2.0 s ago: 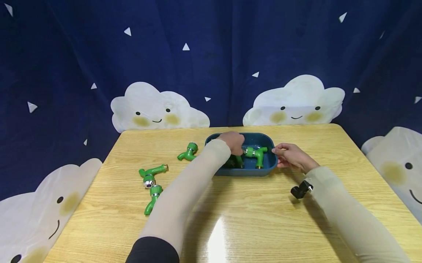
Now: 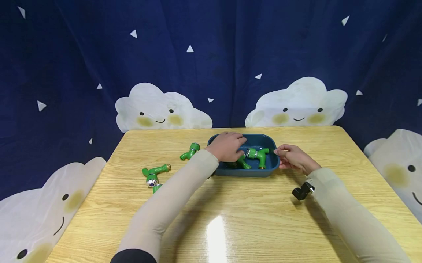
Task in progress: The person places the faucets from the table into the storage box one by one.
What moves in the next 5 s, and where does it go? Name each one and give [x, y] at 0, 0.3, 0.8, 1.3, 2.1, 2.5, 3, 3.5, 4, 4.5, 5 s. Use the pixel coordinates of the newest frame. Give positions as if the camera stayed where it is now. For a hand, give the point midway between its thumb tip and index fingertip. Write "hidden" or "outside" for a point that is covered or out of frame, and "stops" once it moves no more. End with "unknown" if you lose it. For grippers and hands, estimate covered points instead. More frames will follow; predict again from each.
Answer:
left hand: [247, 146] [245, 146] [235, 148] [214, 149] [193, 155] [193, 153] [197, 150] [198, 149] [204, 150] stops

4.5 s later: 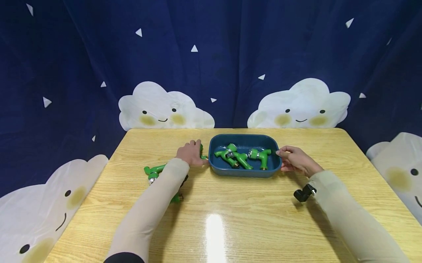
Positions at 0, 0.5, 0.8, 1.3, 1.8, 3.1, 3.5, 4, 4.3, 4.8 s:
green plastic faucet: [200, 153] [201, 153] [201, 154] [201, 153] [198, 150] [205, 145] [216, 145] [229, 145] [232, 147] [232, 147]
left hand: [207, 151] [206, 152] [206, 152] [206, 155] [203, 146] [215, 143] [226, 146] [239, 148] [243, 150] [242, 150]

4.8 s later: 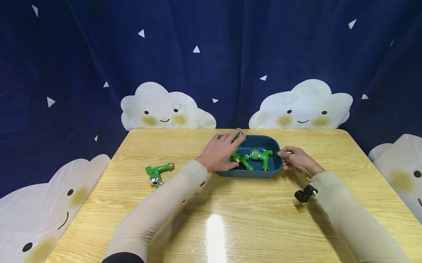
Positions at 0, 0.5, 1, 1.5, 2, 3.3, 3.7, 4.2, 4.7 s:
green plastic faucet: [233, 148] [234, 148] [234, 151] [237, 155] [240, 156] [246, 153] [246, 153] [239, 151] [239, 151]
left hand: [244, 150] [243, 151] [243, 150] [246, 152] [249, 154] [248, 154] [250, 156] [253, 146] [236, 145]

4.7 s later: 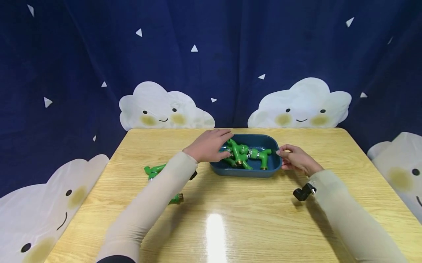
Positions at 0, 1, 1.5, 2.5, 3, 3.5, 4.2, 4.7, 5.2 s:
green plastic faucet: [175, 199] [175, 199] [175, 199] [165, 197] [167, 197] [167, 197] [168, 193] [170, 190] [170, 190]
left hand: [234, 144] [205, 156] [185, 162] [174, 192] [177, 190] [178, 187] [180, 187] stops

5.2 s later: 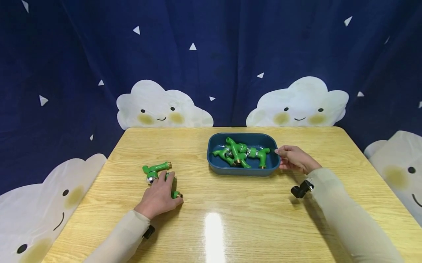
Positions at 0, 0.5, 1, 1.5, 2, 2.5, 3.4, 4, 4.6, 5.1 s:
green plastic faucet: [169, 189] [170, 189] [171, 186] [178, 181] [182, 179] [189, 172] [203, 158] [211, 153] [224, 146] [233, 143]
left hand: [180, 185] [181, 185] [183, 183] [189, 177] [193, 175] [200, 169] [213, 160] [221, 155] [233, 148] [243, 145]

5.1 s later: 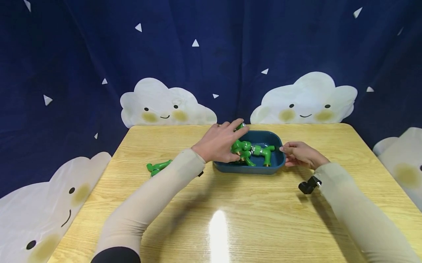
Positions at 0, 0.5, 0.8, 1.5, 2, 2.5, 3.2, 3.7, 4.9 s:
green plastic faucet: [236, 141] [240, 140] [242, 140] [250, 144] [255, 147] [260, 148] [260, 148] [260, 147] [256, 147]
left hand: [246, 143] [252, 143] [254, 145] [260, 146] [264, 148] [269, 152] [264, 150] [263, 149] [259, 142]

